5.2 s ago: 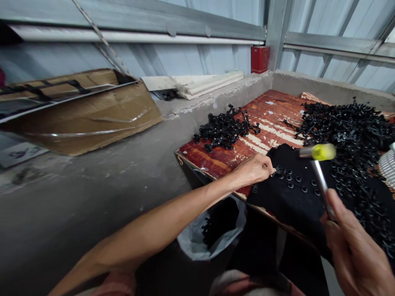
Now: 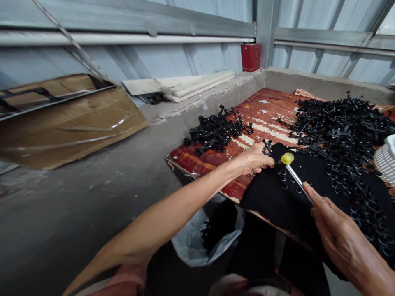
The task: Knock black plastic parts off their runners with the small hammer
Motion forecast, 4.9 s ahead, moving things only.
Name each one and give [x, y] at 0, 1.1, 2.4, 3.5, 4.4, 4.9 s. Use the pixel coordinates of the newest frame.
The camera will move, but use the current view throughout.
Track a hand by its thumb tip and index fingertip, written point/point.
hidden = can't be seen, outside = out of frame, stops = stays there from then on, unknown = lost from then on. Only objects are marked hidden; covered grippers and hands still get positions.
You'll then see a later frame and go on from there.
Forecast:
small hammer with yellow and black tips: [304, 187] [306, 181] [325, 191] [327, 161] [357, 205] [357, 205]
black plastic runner with parts: [268, 152] [268, 152] [266, 153] [297, 154] [277, 153] [278, 153]
left hand: [275, 166]/[270, 155] [272, 163]/[268, 154] [273, 157]/[266, 152] [317, 169]/[309, 169] [283, 160]/[281, 159] [285, 160]/[281, 159]
right hand: [317, 211]/[303, 183] [323, 217]/[312, 185] [324, 207]/[316, 183] [307, 172]/[316, 172] [334, 219]/[337, 216] [334, 218]/[337, 214]

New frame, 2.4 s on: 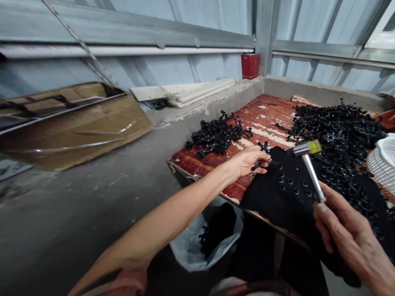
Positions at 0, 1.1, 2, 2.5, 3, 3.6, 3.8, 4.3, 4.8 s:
small hammer with yellow and black tips: [318, 191] [320, 162] [348, 203] [348, 203] [348, 204] [349, 204] [348, 204] [314, 170] [311, 169]
black plastic runner with parts: [264, 156] [293, 157] [275, 156] [276, 156] [276, 156] [275, 157] [275, 157] [290, 166] [284, 171]
left hand: [271, 160]/[265, 155] [311, 170]/[304, 171] [281, 162]/[278, 162] [282, 162]/[279, 162] [282, 162]/[280, 163] [282, 163]/[279, 164] [282, 163]/[279, 163] [291, 163]/[285, 164] [271, 172]/[261, 178]
right hand: [318, 205]/[311, 184] [302, 173]/[310, 173] [328, 217]/[331, 215] [327, 216]/[331, 212] [327, 215]/[331, 213] [329, 217]/[332, 214] [329, 219]/[332, 215] [303, 175]/[303, 177] [300, 180]/[302, 180]

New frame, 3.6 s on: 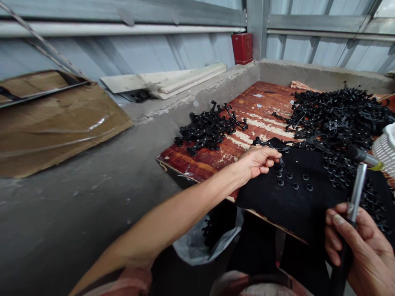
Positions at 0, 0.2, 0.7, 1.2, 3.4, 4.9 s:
small hammer with yellow and black tips: [356, 199] [356, 200] [317, 163] [314, 163] [327, 188] hidden
black plastic runner with parts: [273, 149] [272, 149] [289, 159] [283, 165] [267, 161] hidden
left hand: [281, 156]/[278, 157] [280, 156]/[277, 156] [290, 155]/[283, 157] [267, 168]/[257, 175] [271, 159]/[266, 160] [228, 100]/[218, 84]
right hand: [334, 214]/[336, 210] [333, 217]/[337, 211] [304, 169]/[304, 171] [300, 176]/[303, 174] [328, 217]/[330, 183] unknown

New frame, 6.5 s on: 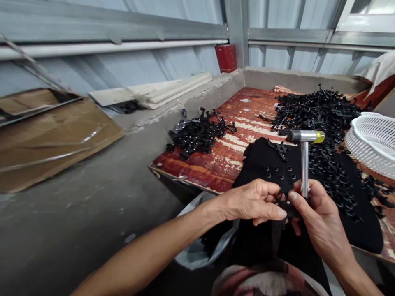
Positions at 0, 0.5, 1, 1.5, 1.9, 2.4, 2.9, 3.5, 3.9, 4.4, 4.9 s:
small hammer with yellow and black tips: [304, 181] [296, 189] [302, 186] [317, 204] stops
black plastic runner with parts: [285, 206] [263, 205] [259, 180] [260, 173] [260, 174] stops
left hand: [289, 216]/[281, 210] [269, 202]/[262, 197] [267, 181]/[258, 175] [261, 173]/[255, 168] [260, 173]/[255, 168] [260, 172]/[254, 167] [260, 173]/[255, 169] stops
right hand: [292, 190]/[294, 189] [278, 196]/[286, 195] [289, 193]/[289, 192] [304, 213]/[306, 209] stops

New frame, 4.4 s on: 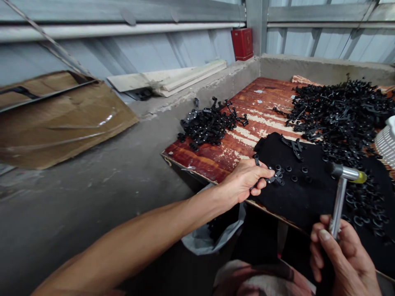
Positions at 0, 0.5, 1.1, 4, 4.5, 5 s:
small hammer with yellow and black tips: [337, 216] [336, 216] [332, 199] hidden hidden [325, 203]
black plastic runner with parts: [273, 175] [273, 176] [270, 174] [274, 158] stops
left hand: [272, 175]/[266, 170] [272, 175]/[266, 170] [272, 176]/[263, 169] [272, 159]/[265, 153] stops
right hand: [319, 226]/[321, 220] [319, 226]/[322, 220] [334, 229]/[338, 196] unknown

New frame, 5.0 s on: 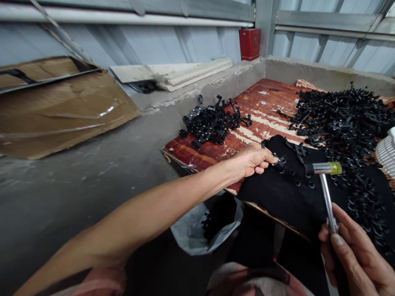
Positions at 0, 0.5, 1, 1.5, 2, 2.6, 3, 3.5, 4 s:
small hammer with yellow and black tips: [329, 210] [308, 186] [321, 189] [317, 194] [344, 215] stops
black plastic runner with parts: [278, 162] [277, 161] [276, 162] [276, 161] [276, 172] [282, 170] stops
left hand: [276, 163]/[271, 156] [276, 163]/[271, 155] [276, 162]/[270, 156] [275, 161]/[271, 156] [283, 167]/[278, 174] [286, 165]/[283, 171] stops
right hand: [332, 233]/[332, 208] [326, 222]/[319, 188] [330, 224]/[324, 191] [328, 225]/[321, 194] [350, 238]/[346, 212] stops

